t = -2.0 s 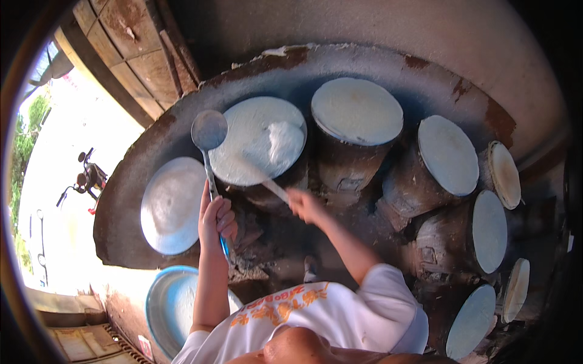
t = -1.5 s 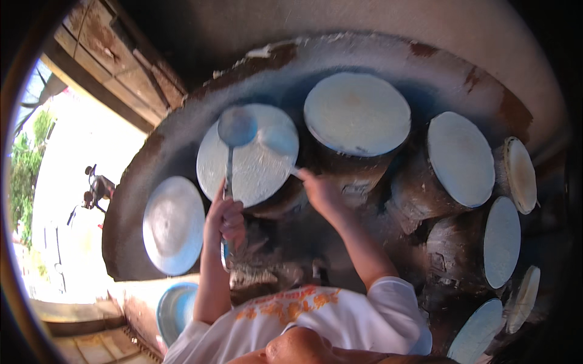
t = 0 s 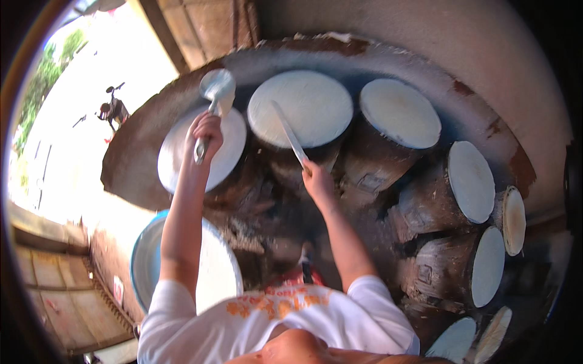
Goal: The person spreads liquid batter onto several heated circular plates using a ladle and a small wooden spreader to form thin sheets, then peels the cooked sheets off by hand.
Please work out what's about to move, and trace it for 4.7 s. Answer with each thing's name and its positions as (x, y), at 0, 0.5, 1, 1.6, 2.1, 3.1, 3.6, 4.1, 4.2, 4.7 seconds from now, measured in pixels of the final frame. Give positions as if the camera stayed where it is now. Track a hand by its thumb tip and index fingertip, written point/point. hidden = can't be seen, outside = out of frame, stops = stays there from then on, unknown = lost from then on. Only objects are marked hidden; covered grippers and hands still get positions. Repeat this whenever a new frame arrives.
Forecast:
metal ladle: (211, 109) (214, 129) (199, 126) (165, 149) (139, 159) (130, 166) (139, 190) (173, 199) (181, 205) (144, 201)
long flat wooden spreader: (291, 136) (242, 133) (230, 128) (218, 125) (209, 127) (182, 139) (193, 159) (201, 134) (207, 159) (188, 185)
left hand: (211, 110)/(203, 122) (207, 135)/(203, 145) (202, 142)/(198, 129) (167, 159)/(166, 164) (144, 174)/(150, 186) (143, 184)/(151, 194) (159, 197)/(143, 199) (194, 216)/(178, 212) (204, 222)/(187, 217) (169, 223)/(150, 213)
right hand: (301, 173)/(303, 163) (251, 173)/(250, 160) (242, 162)/(238, 154) (227, 151)/(225, 146) (229, 149)/(224, 144) (216, 136)/(210, 136) (222, 144)/(215, 146) (240, 136)/(232, 137) (242, 144)/(234, 145) (210, 197)/(206, 191)

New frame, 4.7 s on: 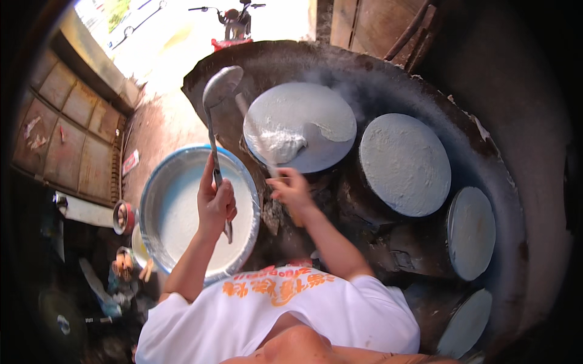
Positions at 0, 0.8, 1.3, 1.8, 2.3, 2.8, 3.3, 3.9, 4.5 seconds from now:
metal ladle: (213, 146) (180, 163) (267, 129) (313, 131) (284, 138) (227, 139) hidden hidden hidden
long flat wooden spreader: (264, 153) (284, 191) (327, 177) (325, 146) (325, 170) (294, 185) (507, 235) (498, 205) (515, 200)
thin round sheet with a brown spot: (472, 233) (472, 233) (472, 233) (472, 233) (472, 233) (472, 233) (472, 233) (467, 235) (490, 237)
left hand: (226, 186)/(212, 161) (197, 205)/(188, 174) (277, 175)/(267, 142) (308, 143)/(312, 134) (287, 144)/(282, 150) (216, 172)/(214, 175) (280, 189)/(277, 182) (472, 188)/(475, 183) (486, 179)/(485, 178)
right hand: (276, 180)/(276, 171) (288, 214)/(290, 204) (332, 205)/(330, 195) (348, 174)/(346, 171) (325, 201)/(325, 194) (325, 220)/(326, 210) (478, 265)/(482, 269) (489, 239)/(491, 240) (503, 247)/(507, 246)

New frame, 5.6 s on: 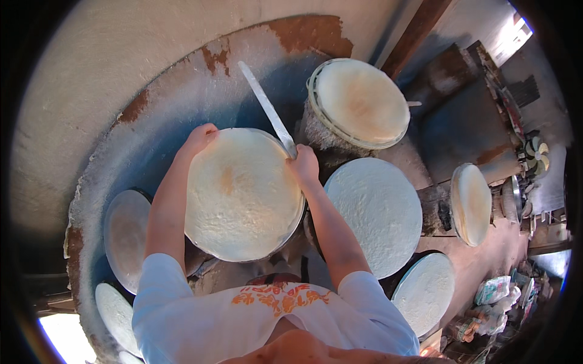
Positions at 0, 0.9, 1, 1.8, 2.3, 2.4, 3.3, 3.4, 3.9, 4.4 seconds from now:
long flat wooden spreader: (270, 111) (243, 103) (245, 104) (194, 280) (287, 180) (360, 183) (494, 217) (496, 215) (464, 251) (455, 264)
thin round sheet with a brown spot: (244, 194) (242, 194) (243, 194) (217, 227) (239, 246) (259, 246) (465, 199) (466, 197) stops
left hand: (218, 134)/(216, 134) (229, 137)/(235, 118) (228, 137)/(233, 117) (166, 235)/(165, 222) (181, 238)/(178, 228) (211, 221)/(209, 209) (453, 203)/(458, 202) (450, 202)/(456, 201) (424, 303)/(426, 299) (412, 322)/(414, 317)
right hand: (291, 158)/(297, 154) (280, 150)/(286, 140) (279, 148)/(285, 139) (265, 258)/(260, 251) (327, 261)/(336, 247) (355, 268)/(365, 254) (471, 238)/(472, 233) (471, 235)/(471, 231) (438, 297)/(444, 291) (398, 363)/(409, 360)

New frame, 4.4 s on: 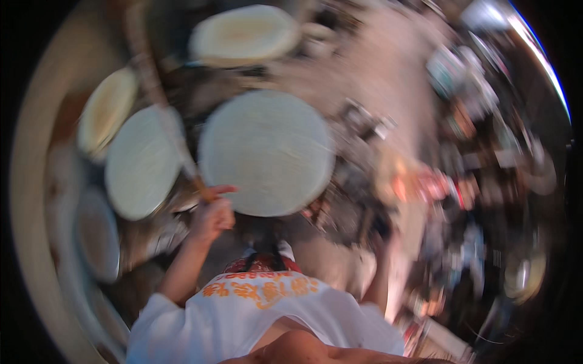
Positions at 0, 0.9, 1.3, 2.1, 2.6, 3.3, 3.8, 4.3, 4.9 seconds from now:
long flat wooden spreader: (166, 114) (96, 354) (101, 357) outside outside (94, 313) (122, 291) (165, 353) (148, 343)
dark wiping cloth: (378, 227) (96, 210) (109, 270) (118, 312) (126, 334) (333, 243) (370, 226) hidden hidden
left hand: (222, 200)/(231, 191) (124, 331)/(119, 325) (116, 325)/(111, 321) (132, 361)/(126, 359) outside (135, 314)/(131, 306) (179, 295)/(175, 284) (203, 338)/(196, 331) (193, 331)/(186, 324)
right hand: (376, 233)/(387, 219) (95, 218)/(92, 208) (117, 280)/(113, 279) (117, 315)/(116, 313) (137, 349)/(135, 349) (324, 245)/(327, 239) (292, 233)/(293, 234) (276, 203)/(275, 205) (197, 204)/(200, 205)

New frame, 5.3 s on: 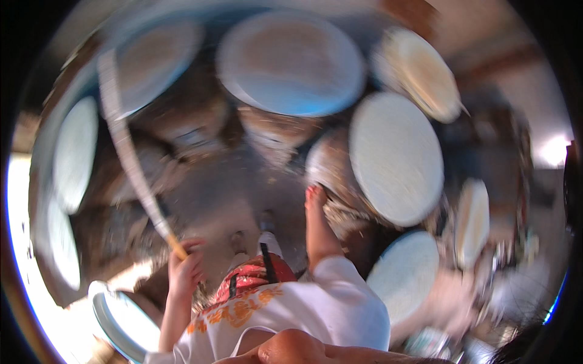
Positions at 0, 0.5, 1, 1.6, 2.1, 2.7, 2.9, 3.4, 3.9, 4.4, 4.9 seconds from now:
metal ladle: hidden (109, 305) (134, 318) (121, 329) (117, 319) hidden hidden outside (66, 323) (288, 73) (339, 63)
long flat wooden spreader: (132, 168) (100, 224) (107, 312) (107, 309) (125, 309) hidden (84, 343) (94, 336) (88, 280) (319, 174) (342, 111)
left hand: (199, 256)/(203, 243) (121, 283)/(114, 282) (135, 314)/(136, 312) (129, 325)/(127, 322) (121, 311)/(122, 311) unknown
right hand: (310, 184)/(308, 184) (140, 255)/(138, 252) (113, 297)/(111, 298) (111, 297)/(109, 296) (127, 307)/(125, 303) unknown

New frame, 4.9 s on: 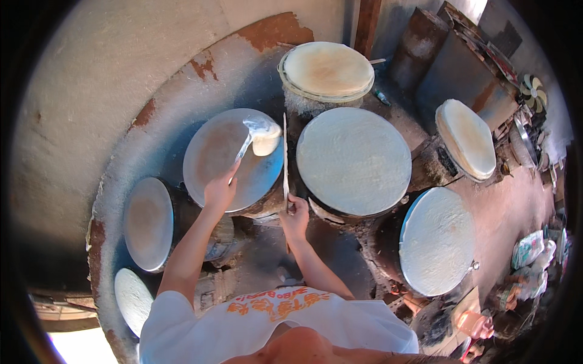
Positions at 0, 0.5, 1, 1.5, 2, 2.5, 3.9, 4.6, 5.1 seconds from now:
metal ladle: (244, 147) (222, 134) (198, 152) (172, 167) (173, 169) (158, 185) (131, 215) (116, 240) (147, 209)
long flat wooden spreader: (286, 164) (259, 139) (270, 141) (246, 138) (247, 123) (232, 141) (260, 165) (239, 200) (263, 177)
left hand: (234, 179)/(237, 161) (216, 159)/(218, 141) (199, 170)/(195, 153) (175, 182)/(176, 171) (183, 185)/(176, 174) (176, 198)/(161, 191) (153, 239)/(139, 223) (139, 273)/(123, 247) (164, 247)/(152, 220)
right hand: (279, 206)/(286, 195) (264, 182)/(264, 168) (263, 182)/(262, 170) (260, 174)/(255, 163) (272, 150)/(262, 142) (259, 143)/(249, 142) (299, 169)/(289, 166) (236, 218)/(240, 210) (276, 202)/(275, 195)

